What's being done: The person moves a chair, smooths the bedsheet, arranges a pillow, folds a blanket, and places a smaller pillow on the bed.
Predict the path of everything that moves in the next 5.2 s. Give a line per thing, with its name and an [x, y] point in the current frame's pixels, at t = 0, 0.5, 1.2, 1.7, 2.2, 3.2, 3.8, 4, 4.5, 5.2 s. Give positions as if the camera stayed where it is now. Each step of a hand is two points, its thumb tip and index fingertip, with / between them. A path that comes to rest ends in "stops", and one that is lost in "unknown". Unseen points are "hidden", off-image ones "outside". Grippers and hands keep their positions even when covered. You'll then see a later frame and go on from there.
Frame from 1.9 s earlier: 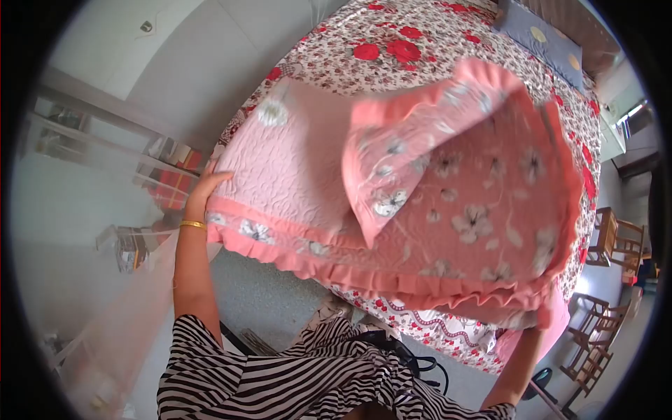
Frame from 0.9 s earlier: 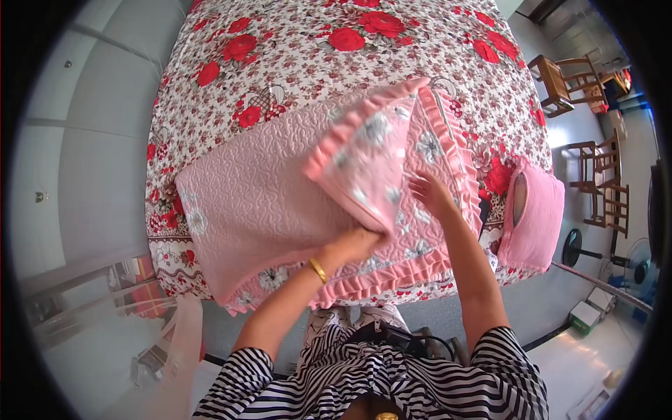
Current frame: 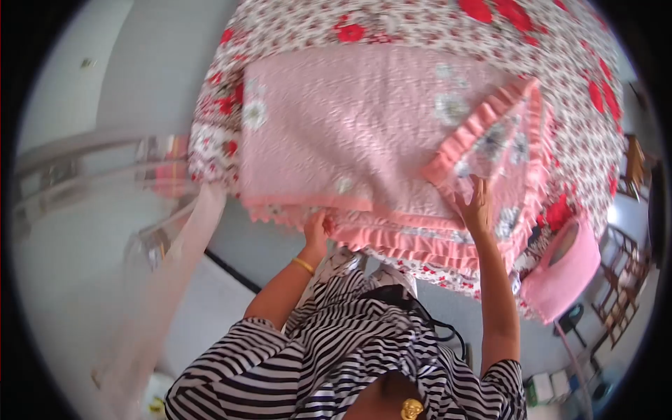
pink quilted blanket with ruffles: [383, 152] [383, 151] [395, 144] [396, 159] [377, 183] [330, 145] [294, 143] [274, 139] [284, 144] [314, 163]
left hand: [325, 212]/[328, 214] [270, 187]/[267, 193] [270, 200]/[284, 200] [252, 193]/[258, 188] [218, 148]/[220, 143] [233, 146]/[219, 139] [324, 225]/[332, 203] [282, 203]/[290, 189] [243, 180]/[261, 174] [235, 164]/[237, 147]
right hand: [463, 190]/[469, 178] [533, 219]/[530, 214] [510, 227]/[520, 223] [509, 237]/[505, 241] [526, 251]/[528, 243] [450, 276]/[449, 268] [308, 215]/[317, 200] [203, 176]/[204, 166] [216, 154]/[219, 129] [325, 199]/[315, 198]

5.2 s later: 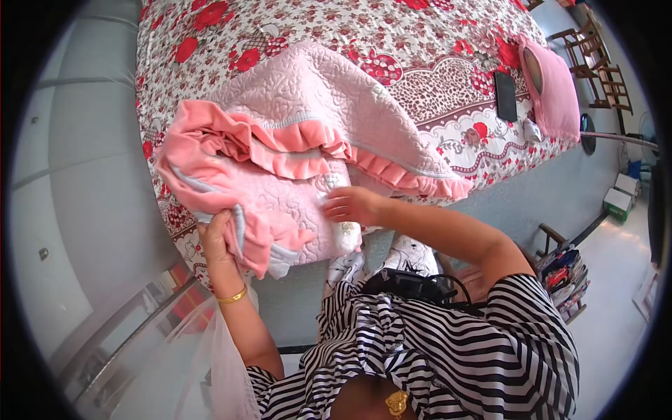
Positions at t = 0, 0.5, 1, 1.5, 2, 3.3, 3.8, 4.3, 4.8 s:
pink quilted blanket with ruffles: [299, 157] [325, 137] [405, 97] [417, 112] [422, 92] [399, 93] [384, 127] [341, 146] [282, 142]
left hand: [227, 211]/[218, 196] [232, 183]/[211, 142] [427, 59]/[409, 26] [496, 166]/[485, 132] [486, 97]/[463, 65] [465, 134]/[447, 97] [470, 165]/[465, 152] [473, 208]/[472, 166] [328, 97]/[354, 98]
right hand: [335, 185]/[324, 196] [464, 89]/[457, 85] [457, 176]/[457, 173] [496, 179]/[486, 166] [487, 183]/[479, 165] [494, 94]/[490, 91] [476, 176]/[472, 174] [492, 159]/[475, 160] [384, 188]/[375, 163]

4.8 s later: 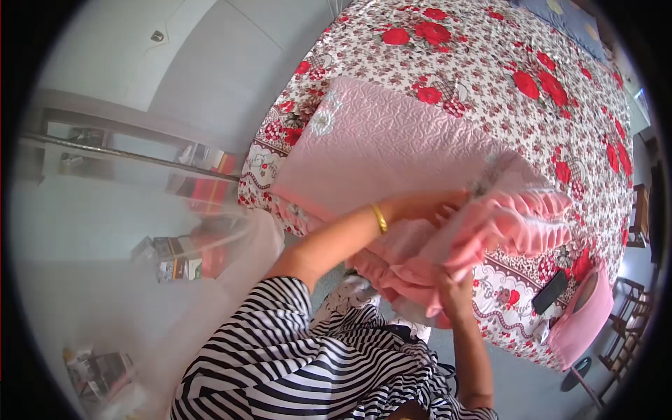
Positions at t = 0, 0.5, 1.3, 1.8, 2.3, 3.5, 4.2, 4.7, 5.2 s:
pink quilted blanket with ruffles: [415, 184] [333, 147] [336, 145] [328, 141] [324, 144] [299, 165] [330, 172] [346, 189] [337, 182]
left hand: [465, 193]/[473, 204] [270, 138]/[279, 140] [285, 186]/[288, 178] [282, 169]/[284, 161] [290, 157]/[294, 149] [297, 230]/[300, 229] [259, 163]/[269, 172] [277, 180]/[276, 184] [279, 170]/[276, 155]
right hand: [437, 269]/[445, 251] [261, 174]/[285, 146] [326, 119]/[332, 99] [397, 143]/[412, 133] [405, 159]/[406, 165] [363, 135]/[367, 119] [378, 210]/[384, 205] [394, 268]/[398, 263] [432, 267]/[434, 267]

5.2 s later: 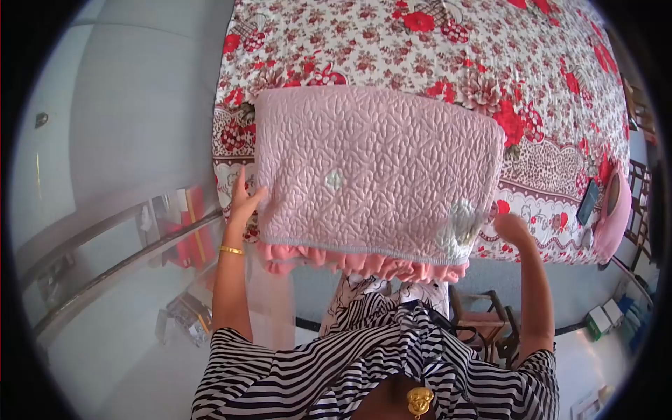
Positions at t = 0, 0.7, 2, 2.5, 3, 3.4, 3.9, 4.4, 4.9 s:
pink quilted blanket with ruffles: [373, 181] [367, 175] [409, 173] [410, 180] [411, 186] [398, 188] [408, 186] stops
small pink pillow: [613, 213] [613, 213] [613, 213] [613, 213] [613, 213] [613, 213] [613, 213] [620, 213] [602, 203]
left hand: [268, 187]/[251, 169] [299, 197]/[277, 180] [452, 171]/[458, 140] unknown
right hand: [494, 224]/[494, 222] [416, 152]/[420, 120] [485, 172]/[494, 148] [516, 271]/[521, 256] [497, 316]/[497, 310] [515, 312]/[516, 304] [592, 254]/[585, 252] [627, 237]/[621, 227] [618, 259]/[612, 248]

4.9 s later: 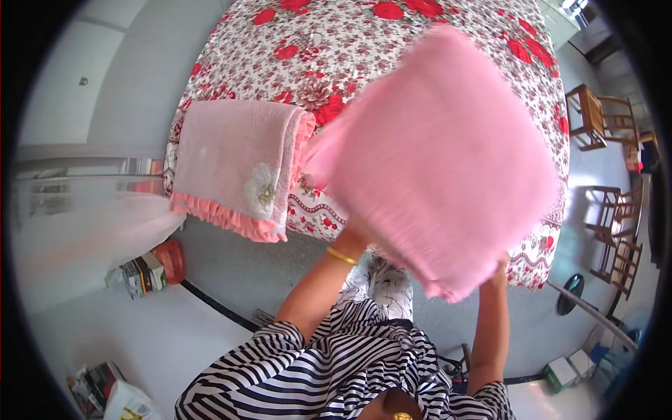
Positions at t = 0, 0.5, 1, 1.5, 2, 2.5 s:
small pink pillow: [436, 163] [361, 200] [367, 184] [385, 189] [397, 189] [397, 189]
left hand: [397, 221]/[402, 193] [308, 228]/[304, 213] [307, 218]/[292, 205] [396, 223]/[402, 201] [478, 241]/[494, 225] [514, 247]/[529, 234]
right hand: [499, 244]/[485, 230] [405, 223]/[404, 221] [455, 238]/[465, 224] [479, 237]/[482, 224] [526, 280]/[537, 272] [496, 326]/[495, 322]

